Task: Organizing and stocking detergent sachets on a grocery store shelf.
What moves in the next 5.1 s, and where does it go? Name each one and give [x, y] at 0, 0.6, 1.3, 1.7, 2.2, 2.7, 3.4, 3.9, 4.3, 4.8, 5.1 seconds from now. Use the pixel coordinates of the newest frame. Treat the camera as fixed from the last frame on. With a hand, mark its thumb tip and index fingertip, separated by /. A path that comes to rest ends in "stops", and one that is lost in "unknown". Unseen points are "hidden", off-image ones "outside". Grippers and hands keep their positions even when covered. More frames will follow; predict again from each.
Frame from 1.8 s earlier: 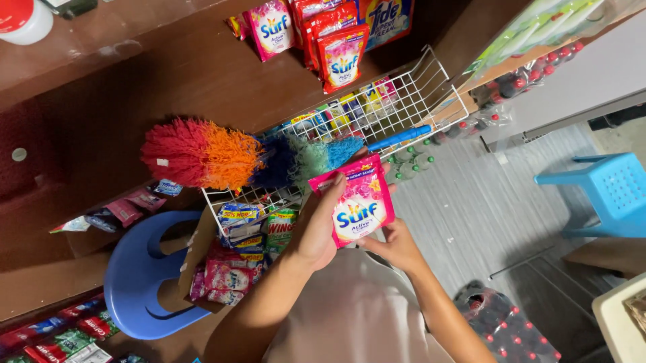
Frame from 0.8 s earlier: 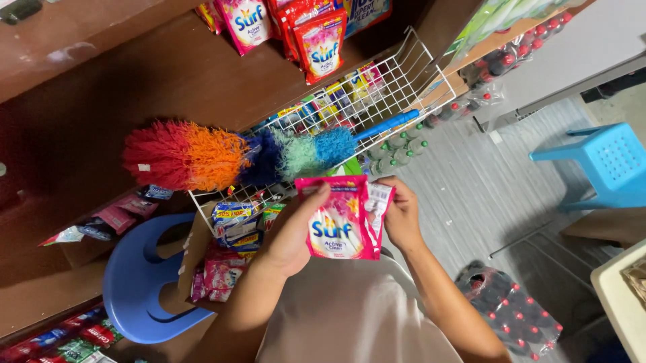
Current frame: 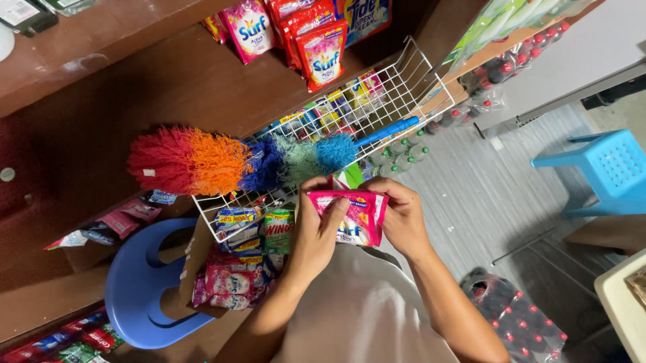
pink Surf detergent sachet strip: [348, 218] [339, 224] [348, 240] [346, 258] [357, 211] [305, 198] [300, 178] [309, 190] [317, 190] stops
left hand: [344, 199]/[329, 182] [331, 203]/[331, 200] [351, 215]/[350, 206] [358, 246]/[362, 228] [338, 223]/[340, 211] [292, 181]/[280, 162] [294, 174]/[280, 157] [302, 175]/[281, 157] [278, 179]/[291, 164] [286, 170]/[290, 161] [291, 170]/[292, 159]
right hand: [366, 198]/[363, 195] [357, 200]/[353, 194] [355, 215]/[356, 186] [353, 213]/[351, 194] [409, 166]/[414, 155] [345, 251]/[342, 241] [338, 221]/[341, 214] [332, 227]/[322, 210] [346, 212]/[342, 214] [345, 230]/[344, 230] [342, 247]/[341, 219]

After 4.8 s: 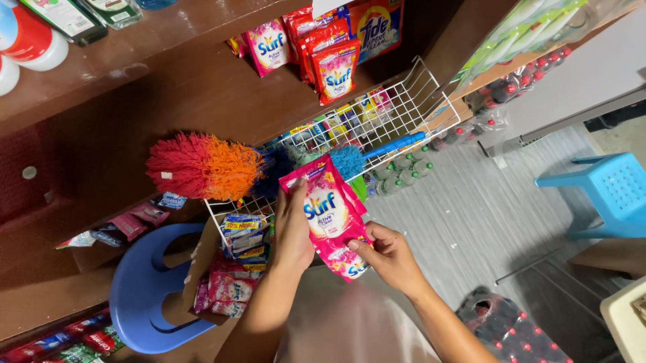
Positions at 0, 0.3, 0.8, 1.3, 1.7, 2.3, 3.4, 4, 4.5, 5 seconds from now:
pink Surf detergent sachet strip: [326, 210] [329, 206] [356, 239] [357, 228] [350, 222] [350, 239] [386, 185] [277, 52] stops
left hand: [300, 182]/[304, 174] [304, 182]/[305, 172] [342, 212]/[351, 208] [339, 205]/[348, 199] [328, 201]/[328, 190] [335, 213]/[341, 201] [397, 188]/[346, 157] [277, 41]/[260, 30] [269, 22]/[263, 14] [264, 54]/[258, 47]
right hand: [353, 244]/[352, 244] [348, 261]/[349, 233] [380, 204]/[384, 195] [370, 191]/[368, 174] [353, 190]/[356, 180] [361, 183]/[362, 162] [394, 205]/[384, 158] [300, 95]/[313, 55] [297, 124]/[294, 104] [299, 132]/[296, 117]

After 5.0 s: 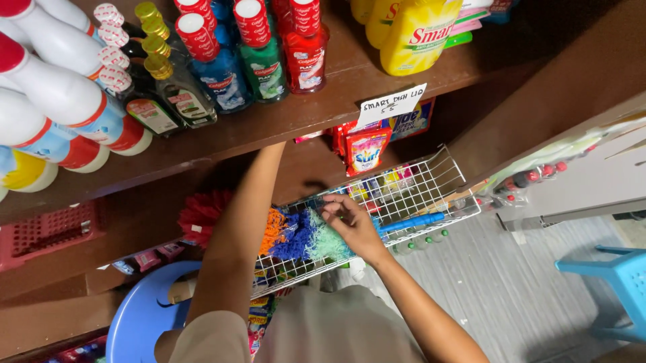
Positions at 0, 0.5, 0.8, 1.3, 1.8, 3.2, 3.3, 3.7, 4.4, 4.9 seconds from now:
pink Surf detergent sachet strip: [310, 136] [308, 134] [312, 134] [314, 136] hidden [274, 167] stops
left hand: [300, 133]/[295, 125] [304, 108]/[298, 100] [301, 113]/[296, 107] [298, 125]/[297, 126] [312, 118]/[309, 116] [297, 304]/[304, 271] [280, 350]/[285, 309] [336, 344]/[308, 326] [243, 341]/[214, 327] [242, 334]/[221, 317]
right hand: [325, 216]/[323, 201] [328, 218]/[326, 202] [328, 220]/[327, 205] [332, 222]/[330, 207] [329, 224]/[326, 209] [314, 329]/[291, 306] [309, 334]/[287, 311] [314, 314]/[285, 317] [296, 342]/[283, 333] [291, 349]/[279, 342]

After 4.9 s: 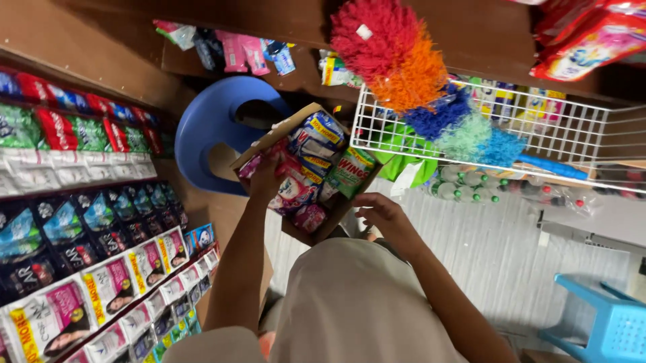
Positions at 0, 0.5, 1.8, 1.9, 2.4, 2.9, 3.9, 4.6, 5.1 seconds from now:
pink Surf detergent sachet strip: [291, 186] [314, 182] [452, 267] [458, 275] [463, 246] [458, 269] [560, 329] outside outside
left hand: [287, 177]/[277, 151] [289, 163]/[288, 156] [361, 212]/[357, 180] [355, 201]/[359, 177] [369, 201]/[377, 190] [366, 222]/[371, 214] [443, 275]/[443, 262] [514, 307]/[518, 293] [518, 265]/[515, 265]
right hand: [365, 214]/[356, 201] [360, 211]/[356, 200] [383, 210]/[380, 187] [390, 215]/[382, 192] [431, 197]/[409, 181] [449, 228]/[426, 197] [482, 241]/[463, 229] [580, 305]/[589, 270] [623, 251]/[621, 228]

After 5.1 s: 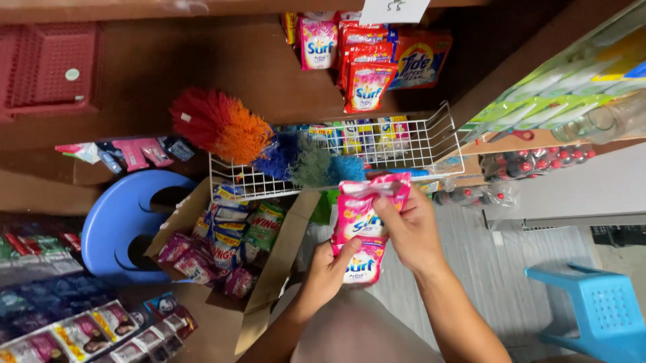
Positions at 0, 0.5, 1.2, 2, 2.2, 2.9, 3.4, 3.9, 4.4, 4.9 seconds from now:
pink Surf detergent sachet strip: [365, 224] [330, 221] [331, 198] [332, 209] [329, 205] [314, 202] [313, 121] [325, 77] [319, 75] [320, 71]
left hand: [359, 246]/[364, 249] [310, 188]/[319, 182] [323, 197]/[328, 184] [316, 200]/[322, 181] [324, 204]/[315, 179] [300, 179]/[291, 165] [304, 92]/[284, 81] [322, 41]/[300, 26] [321, 54]/[290, 34] [315, 46]/[291, 33]
right hand: [377, 201]/[372, 185] [351, 236]/[350, 197] [334, 198]/[334, 178] [357, 187]/[343, 177] [362, 181]/[341, 158] [311, 199]/[318, 154] [337, 131]/[341, 118] [338, 132]/[336, 127] [318, 124]/[317, 112] [316, 96]/[321, 73]

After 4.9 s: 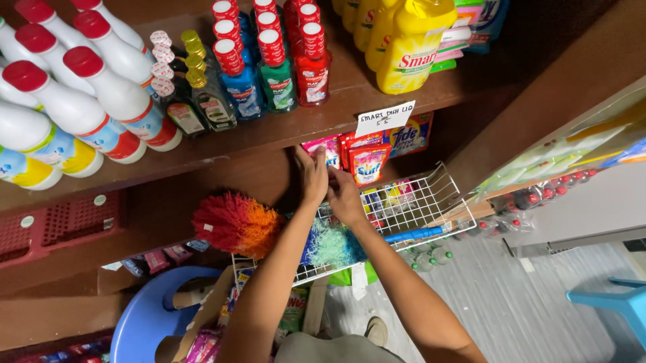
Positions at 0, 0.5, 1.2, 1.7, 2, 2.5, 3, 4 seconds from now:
left hand: [320, 148]/[295, 138] [331, 126]/[325, 124] [315, 137]/[311, 133] [326, 115]/[321, 112] [323, 117]/[318, 113] [334, 237]/[327, 221] outside/[266, 333] outside
right hand: [329, 190]/[330, 168] [322, 199]/[323, 170] [324, 201]/[326, 178] [323, 203]/[321, 181] [326, 207]/[325, 190] [355, 231]/[347, 221] [302, 348]/[282, 316] [276, 362]/[260, 343]

